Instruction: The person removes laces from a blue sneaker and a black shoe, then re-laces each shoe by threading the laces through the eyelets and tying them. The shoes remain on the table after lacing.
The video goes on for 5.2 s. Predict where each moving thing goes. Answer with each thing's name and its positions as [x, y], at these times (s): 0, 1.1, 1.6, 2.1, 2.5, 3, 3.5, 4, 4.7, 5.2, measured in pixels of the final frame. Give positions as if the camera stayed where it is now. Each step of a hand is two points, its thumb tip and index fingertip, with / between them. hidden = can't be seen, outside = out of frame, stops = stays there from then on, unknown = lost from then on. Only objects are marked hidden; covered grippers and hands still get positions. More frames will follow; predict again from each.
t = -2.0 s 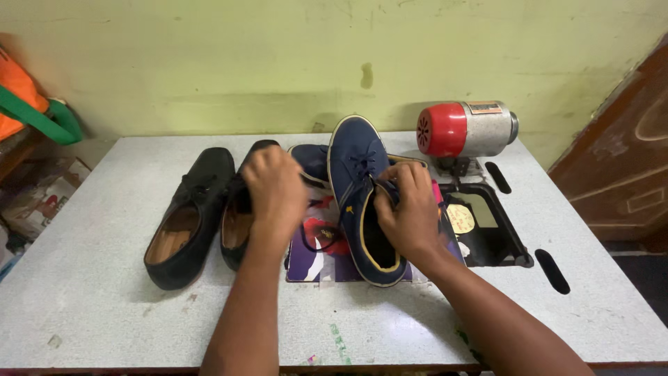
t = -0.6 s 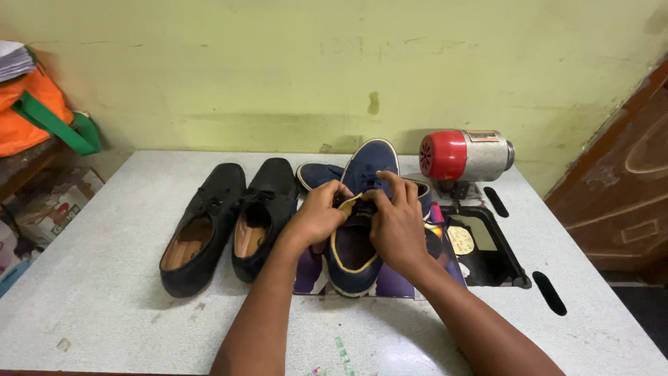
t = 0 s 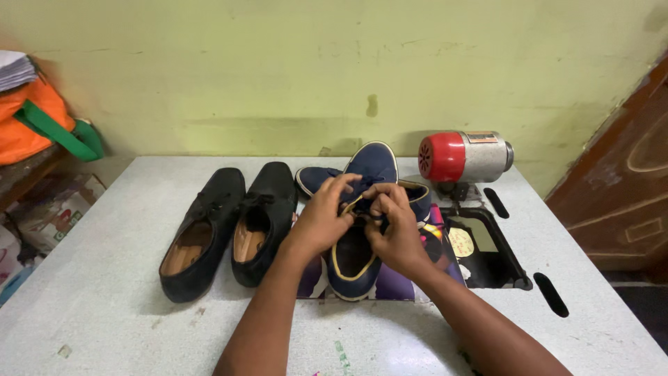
navy shoelace: [364, 196] [372, 207] [383, 200] [382, 214] [405, 209] [383, 205] [375, 198] [371, 195] [369, 195] [360, 192]
left hand: [347, 217]/[354, 183] [393, 210]/[394, 200] [361, 192]/[361, 186] [379, 206]/[382, 191] [364, 199]/[365, 190] [353, 200]/[381, 170] [347, 209]/[362, 186] [349, 211]/[361, 203] [358, 199]/[348, 180] [313, 167]/[308, 171]
right hand: [373, 223]/[378, 216] [372, 207]/[371, 204] [395, 196]/[394, 180] [382, 202]/[382, 196] [393, 205]/[395, 178] [382, 210]/[377, 191] [380, 215]/[392, 192] [383, 215]/[395, 194] [376, 214]/[388, 210] [379, 215]/[390, 200]

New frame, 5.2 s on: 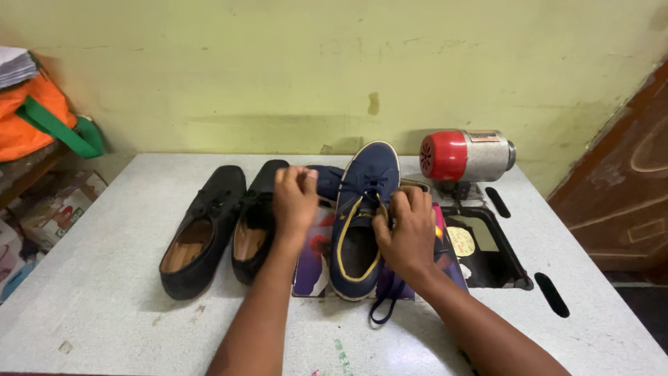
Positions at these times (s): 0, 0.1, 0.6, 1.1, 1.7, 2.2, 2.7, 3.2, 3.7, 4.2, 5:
navy shoelace: [360, 191] [367, 191] [374, 191] [349, 187] [372, 191] [371, 188] [371, 191] [370, 188] [363, 193] [361, 194] [332, 228]
left hand: [312, 167]/[307, 170] [341, 175]/[334, 170] [372, 207]/[370, 198] [222, 168]/[233, 167] [360, 206]/[356, 181] [346, 206]/[357, 190] [367, 196]/[362, 194] [338, 178]/[349, 165] [339, 197]/[338, 187] [307, 204]/[326, 169] [265, 156]/[264, 159]

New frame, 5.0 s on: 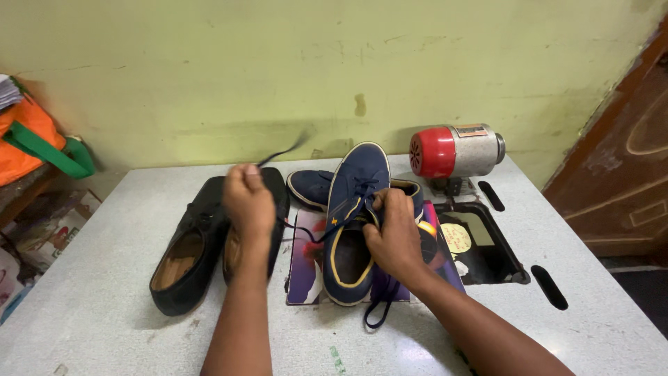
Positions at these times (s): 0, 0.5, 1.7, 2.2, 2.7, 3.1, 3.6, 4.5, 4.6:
navy shoelace: [324, 232] [367, 188] [365, 199] [368, 197] [368, 199] [372, 202] [361, 198] stops
left hand: [252, 164]/[252, 167] [353, 228]/[366, 193] [333, 209]/[340, 187] [359, 200]/[347, 184] [400, 249]/[397, 235] [349, 193]/[359, 181] [344, 188]/[349, 184] [349, 196]/[367, 191] [348, 195]/[362, 189]
right hand: [373, 225]/[381, 202] [366, 224]/[382, 197] [391, 211]/[398, 197] [383, 212]/[390, 197] [367, 222]/[372, 194] [395, 206]/[388, 187] [360, 224]/[374, 219] stops

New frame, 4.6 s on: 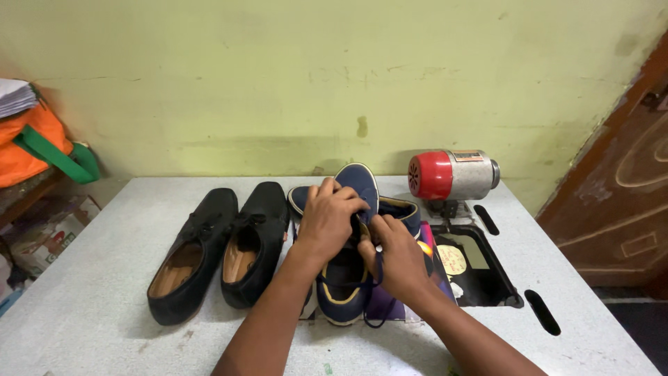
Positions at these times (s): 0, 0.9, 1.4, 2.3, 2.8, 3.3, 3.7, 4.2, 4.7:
blue sneaker with yellow trim: [349, 241] [348, 237] [346, 242] [343, 242] [341, 252] [338, 249] [339, 251] [357, 245] [366, 242]
blue sneaker with yellow trim: [301, 198] [301, 198] [301, 198] [301, 198] [301, 198] [301, 198] [301, 198] [326, 209] [333, 212]
navy shoelace: [361, 217] [318, 216] [358, 212] [306, 219] [345, 213] [346, 220] [318, 230] [346, 231] [346, 231]
left hand: [350, 212]/[364, 207] [273, 177]/[266, 175] [354, 210]/[359, 205] [210, 176]/[212, 174] [330, 218]/[342, 200] [343, 221]/[344, 213] [306, 179]/[303, 175] [323, 240]/[332, 185] [330, 233]/[340, 194]
right hand: [363, 241]/[373, 237] [365, 242]/[373, 234] [364, 242]/[374, 234] [363, 242]/[370, 230] [355, 249]/[363, 229] [355, 246]/[355, 230] [357, 246]/[359, 233] [375, 238]/[382, 230] [380, 237]/[387, 224]

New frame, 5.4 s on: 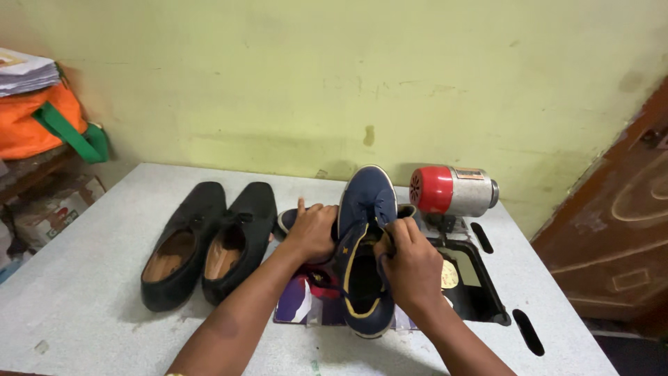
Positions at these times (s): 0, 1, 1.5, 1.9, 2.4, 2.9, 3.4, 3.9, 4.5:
blue sneaker with yellow trim: [330, 227] [301, 222] stops
navy shoelace: [368, 216] [383, 233] [365, 218] [368, 215] [367, 216] stops
left hand: [331, 237]/[333, 215] [355, 220]/[355, 210] [363, 229]/[356, 214] [371, 249]/[360, 204] [359, 241]/[356, 202] [350, 241]/[354, 207] stops
right hand: [382, 249]/[388, 231] [437, 206]/[427, 196] [373, 216]/[364, 208] [378, 216]/[373, 207] [367, 254]/[364, 205] [380, 226]/[382, 210] [377, 223]/[370, 211] [374, 226]/[369, 213] [373, 227]/[366, 216]

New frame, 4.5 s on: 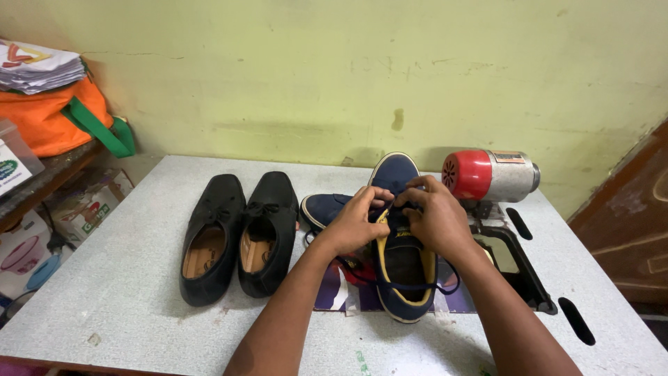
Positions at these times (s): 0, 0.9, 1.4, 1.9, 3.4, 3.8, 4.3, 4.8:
navy shoelace: [397, 205] [411, 194] [418, 196] [395, 206] [398, 202] [433, 210] [419, 197] [399, 220]
left hand: [387, 230]/[390, 196] [387, 230]/[389, 196] [387, 232]/[387, 196] [382, 229]/[387, 195] [383, 226]/[383, 190] [387, 231]/[385, 192] [397, 230]/[400, 199] [402, 228]/[402, 214]
right hand: [408, 214]/[399, 203] [424, 184]/[422, 184] [435, 190]/[424, 176] [399, 217]/[398, 200] [409, 190]/[412, 189] [468, 184]/[477, 166] [425, 193]/[429, 199] [420, 245]/[401, 244]

